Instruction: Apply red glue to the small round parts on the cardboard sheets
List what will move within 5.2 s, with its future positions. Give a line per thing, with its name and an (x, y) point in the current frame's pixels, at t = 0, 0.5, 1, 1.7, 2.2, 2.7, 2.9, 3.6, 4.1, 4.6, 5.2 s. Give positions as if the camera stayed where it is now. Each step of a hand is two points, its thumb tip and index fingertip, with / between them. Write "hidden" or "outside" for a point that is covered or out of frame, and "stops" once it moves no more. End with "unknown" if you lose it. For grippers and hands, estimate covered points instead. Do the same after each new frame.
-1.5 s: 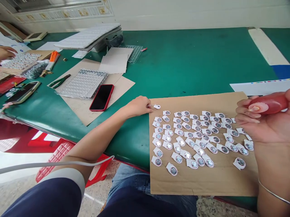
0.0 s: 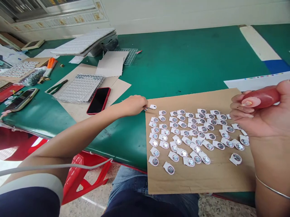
red glue squeeze bottle: (262, 98) (268, 98) (267, 98) (266, 99) (251, 95) (212, 94) (202, 97) stops
thin metal craft knife with yellow end: (147, 108) (157, 106) (155, 107) (155, 106) (143, 98) (148, 99) stops
left hand: (143, 107)/(145, 109) (152, 105)/(153, 107) (152, 104)/(153, 107) (154, 107)/(151, 108) (148, 105)/(148, 90) (152, 109)/(152, 107) (151, 109)/(152, 107) stops
right hand: (284, 81)/(254, 96) (289, 81)/(258, 95) (289, 81)/(254, 95) (287, 82)/(255, 94) (272, 83)/(240, 93) (206, 98)/(213, 99) (194, 99)/(197, 97) (155, 107)/(157, 110) stops

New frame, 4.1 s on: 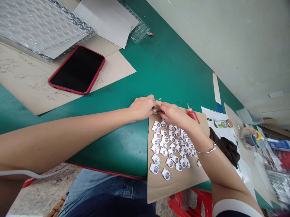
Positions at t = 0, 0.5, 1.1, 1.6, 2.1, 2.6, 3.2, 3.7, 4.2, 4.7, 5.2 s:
thin metal craft knife with yellow end: (157, 100) (157, 101) (157, 101) (157, 100) (159, 101) (164, 105) (165, 110) (165, 111) (166, 112) (162, 109) (165, 111)
small white tab with round metal part: (156, 111) (156, 111) (156, 111) (157, 112) (159, 112) (166, 117) (165, 121) (165, 121) (165, 121) (163, 118) (162, 120)
left hand: (157, 112)/(156, 111) (157, 112)/(154, 112) (156, 112)/(156, 111) (156, 112)/(155, 110) (159, 114)/(158, 112) (165, 119)/(167, 115) (168, 126)/(166, 118) (168, 127)/(165, 119) (168, 127)/(165, 119) (162, 122)/(166, 117) (164, 122)/(165, 119)
right hand: (162, 111)/(160, 114) (162, 112)/(162, 115) (161, 112)/(160, 114) (171, 112)/(167, 112) (187, 113)/(184, 110) (169, 114)/(168, 117) (168, 117)/(165, 120) (169, 118)/(164, 121) (169, 117)/(165, 121) (168, 117)/(166, 118) (167, 118)/(166, 119)

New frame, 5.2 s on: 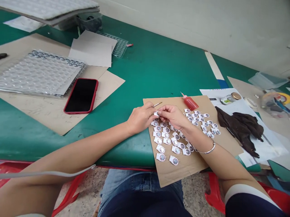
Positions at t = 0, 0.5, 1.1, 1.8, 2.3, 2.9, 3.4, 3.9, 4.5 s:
red glue squeeze bottle: (190, 103) (190, 103) (190, 100) (196, 95) (202, 91) (206, 90) (203, 90) (174, 93) (164, 102)
thin metal craft knife with yellow end: (155, 105) (140, 90) (133, 91) (130, 104) (142, 118) (144, 123) (145, 130) (148, 138) (150, 141)
left hand: (158, 115)/(158, 112) (140, 93)/(140, 79) (138, 89)/(139, 88) (141, 107)/(140, 106) (151, 116)/(154, 114) (150, 118)/(154, 117) (149, 120)/(150, 122) (151, 121)/(150, 125) (153, 123)/(151, 127)
right hand: (158, 111)/(159, 111) (152, 110)/(154, 111) (185, 101)/(190, 96) (191, 98)/(194, 95) (200, 92)/(201, 88) (212, 87)/(204, 86) (217, 83)/(200, 88) (175, 86)/(169, 90) (157, 103)/(160, 100)

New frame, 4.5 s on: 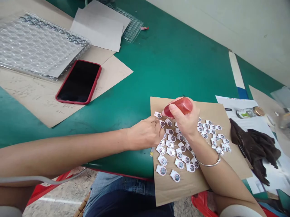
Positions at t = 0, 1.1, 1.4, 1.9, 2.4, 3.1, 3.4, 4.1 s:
red glue squeeze bottle: (179, 107) (177, 108) (178, 108) (178, 107) (178, 106) (181, 106) (182, 106) (188, 108)
thin metal craft knife with yellow end: (152, 151) (152, 151) (152, 151) (152, 151) (152, 151) (152, 150) (152, 149) (151, 144)
right hand: (169, 107)/(173, 103) (168, 107)/(172, 104) (169, 106)/(172, 104) (170, 105)/(173, 103) (171, 104)/(174, 102) (172, 103)/(175, 102) (171, 104)/(176, 103) (176, 105)/(180, 103)

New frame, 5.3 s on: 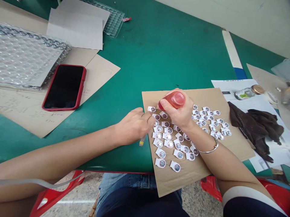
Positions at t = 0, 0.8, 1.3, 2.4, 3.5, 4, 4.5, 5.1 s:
red glue squeeze bottle: (172, 101) (172, 101) (175, 99) (173, 100) (219, 79) (278, 86) (258, 97) (261, 98)
thin metal craft knife with yellow end: (144, 138) (140, 125) (141, 122) (140, 120) (133, 110) (118, 82) stops
left hand: (149, 121)/(148, 125) (147, 117)/(150, 119) (146, 117)/(148, 119) (147, 115)/(149, 117) (147, 107)/(147, 106) (135, 82)/(130, 83) stops
right hand: (160, 102)/(167, 98) (161, 102)/(166, 100) (165, 98)/(169, 97) (163, 99)/(166, 99) (241, 64)/(213, 71) outside/(276, 87) (258, 99)/(245, 96) (283, 94)/(266, 92)

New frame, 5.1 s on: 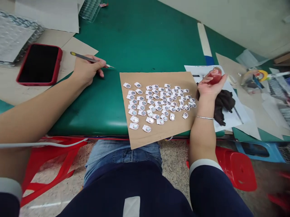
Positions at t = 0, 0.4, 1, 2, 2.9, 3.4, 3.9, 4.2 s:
red glue squeeze bottle: (215, 77) (219, 76) (233, 76) (227, 70) (218, 71) (224, 72) (178, 73) (178, 73)
thin metal craft knife with yellow end: (91, 60) (90, 60) (89, 58) (88, 58) (85, 57) (89, 52) (94, 45) (126, 82)
left hand: (108, 60)/(104, 63) (107, 61)/(104, 63) (107, 62)/(103, 61) (102, 61)/(98, 61) (102, 60)/(101, 61) unknown
right hand: (226, 71)/(218, 72) (226, 72)/(219, 70) (234, 73)/(229, 69) (241, 76)/(232, 75) (226, 78)/(229, 77) (233, 75)/(226, 76) (207, 66)/(207, 66) (133, 85)/(130, 68)

